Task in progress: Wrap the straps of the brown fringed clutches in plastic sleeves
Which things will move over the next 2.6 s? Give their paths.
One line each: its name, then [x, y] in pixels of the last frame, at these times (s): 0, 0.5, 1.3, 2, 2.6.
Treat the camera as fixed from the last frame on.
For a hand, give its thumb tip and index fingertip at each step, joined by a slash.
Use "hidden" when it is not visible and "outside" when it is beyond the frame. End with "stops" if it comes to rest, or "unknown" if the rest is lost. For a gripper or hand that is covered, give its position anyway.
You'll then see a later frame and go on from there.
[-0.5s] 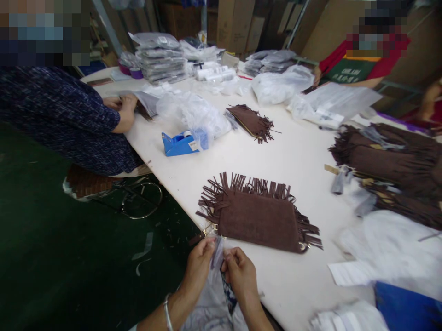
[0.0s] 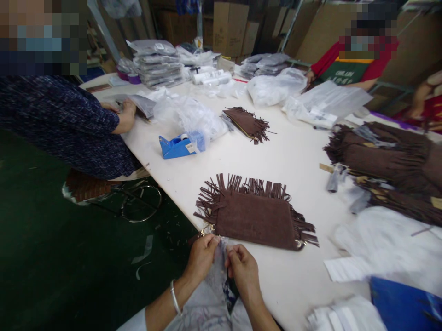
brown fringed clutch: [253, 218] [253, 218] [249, 230] stops
short clear plastic sleeve: [220, 255] [222, 254] [210, 268] [211, 266] [212, 264]
left hand: [219, 238]/[218, 249] [219, 238]/[218, 241] [210, 249]/[207, 252] stops
right hand: [230, 246]/[229, 259] [231, 243]/[229, 256] [217, 252]/[215, 265] [217, 251]/[215, 258] [218, 258]/[214, 257]

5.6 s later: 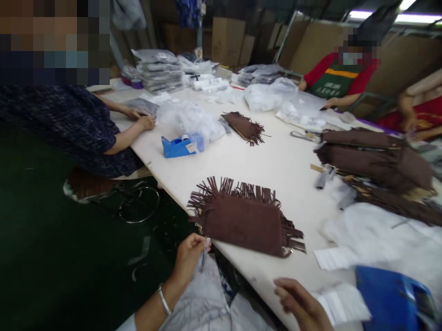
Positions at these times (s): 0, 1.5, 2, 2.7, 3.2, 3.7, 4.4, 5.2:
left hand: [212, 239]/[209, 242] [207, 238]/[206, 242] [206, 239]/[206, 242] [207, 242]/[206, 245] [207, 245]/[205, 246] [211, 244]/[208, 247] [209, 246]/[212, 247] [210, 249]/[214, 251]
right hand: [268, 283]/[265, 279] [214, 236]/[208, 232] [217, 239]/[210, 233] [214, 250]/[210, 251] [212, 252]/[209, 248] [212, 249]/[209, 248] [212, 250]/[210, 249] [210, 253]/[213, 253]

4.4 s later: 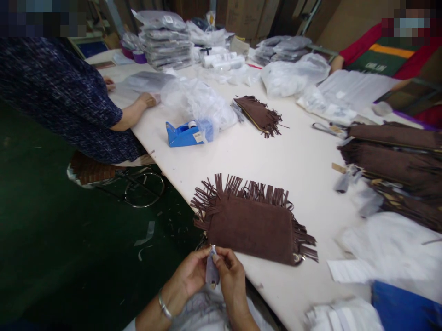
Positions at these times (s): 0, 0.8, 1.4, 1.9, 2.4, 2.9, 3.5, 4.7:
brown fringed clutch: [251, 227] [251, 227] [251, 227] [251, 227] [251, 227] [251, 227] [252, 226] [263, 209]
short clear plastic sleeve: [212, 269] [210, 268] [213, 267] [216, 268] [212, 271] [212, 266] [212, 267] [225, 241]
left hand: [213, 249]/[216, 250] [214, 253]/[218, 255] [214, 250]/[219, 253] [212, 253]/[214, 254] [213, 254]/[215, 257] [218, 258]/[217, 257] [210, 252]/[212, 251] [225, 253]/[226, 257]
right hand: [216, 255]/[214, 253] [214, 259]/[217, 257] [218, 264]/[218, 259] [222, 261]/[220, 259] [219, 261]/[219, 261] [219, 263]/[214, 254] [228, 271]/[225, 255] [249, 229]/[250, 216]

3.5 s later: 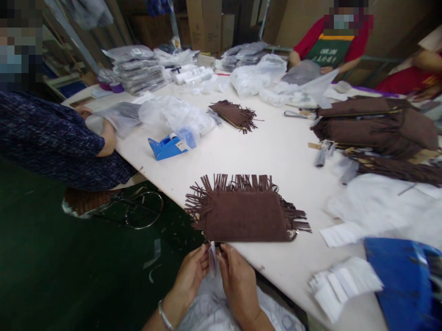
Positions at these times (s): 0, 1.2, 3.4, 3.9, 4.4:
brown fringed clutch: [245, 215] [254, 199] [249, 193] [255, 193] [262, 193]
short clear plastic sleeve: [213, 260] [222, 234] [232, 223] stops
long clear plastic sleeve: hidden hidden [362, 240] [354, 241] [350, 236]
left hand: [207, 246]/[211, 246] [221, 243]/[223, 247] unknown
right hand: [226, 258]/[221, 245] [241, 218]/[240, 206] [258, 218]/[252, 205] [338, 247]/[345, 245] [349, 243]/[349, 245]

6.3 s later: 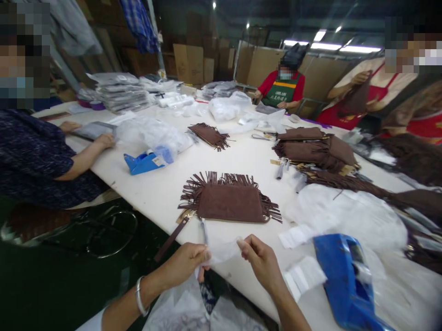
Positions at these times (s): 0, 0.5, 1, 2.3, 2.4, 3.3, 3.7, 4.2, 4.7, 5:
long clear plastic sleeve: [223, 252] [186, 270] [150, 285] [130, 279] [131, 277] [142, 269] stops
left hand: [213, 255]/[208, 270] [159, 285]/[155, 300] [127, 311]/[124, 321] [133, 281]/[140, 281] [133, 279]/[141, 275] [146, 277]/[146, 276] [147, 275]/[148, 274] stops
right hand: [242, 243]/[246, 255] [219, 246]/[222, 256] [184, 249]/[186, 256] [157, 246]/[163, 254] [158, 246]/[164, 254] [166, 242]/[170, 250] [162, 244]/[168, 253] stops

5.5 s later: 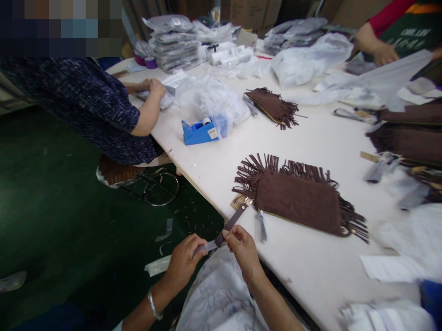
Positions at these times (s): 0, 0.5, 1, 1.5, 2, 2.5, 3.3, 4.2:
left hand: [206, 250]/[208, 249] [210, 253]/[210, 251] [217, 250]/[219, 248] [218, 256]/[218, 247] [217, 254]/[219, 246] [217, 253]/[218, 243] [216, 249]/[219, 245] [219, 245]/[219, 240]

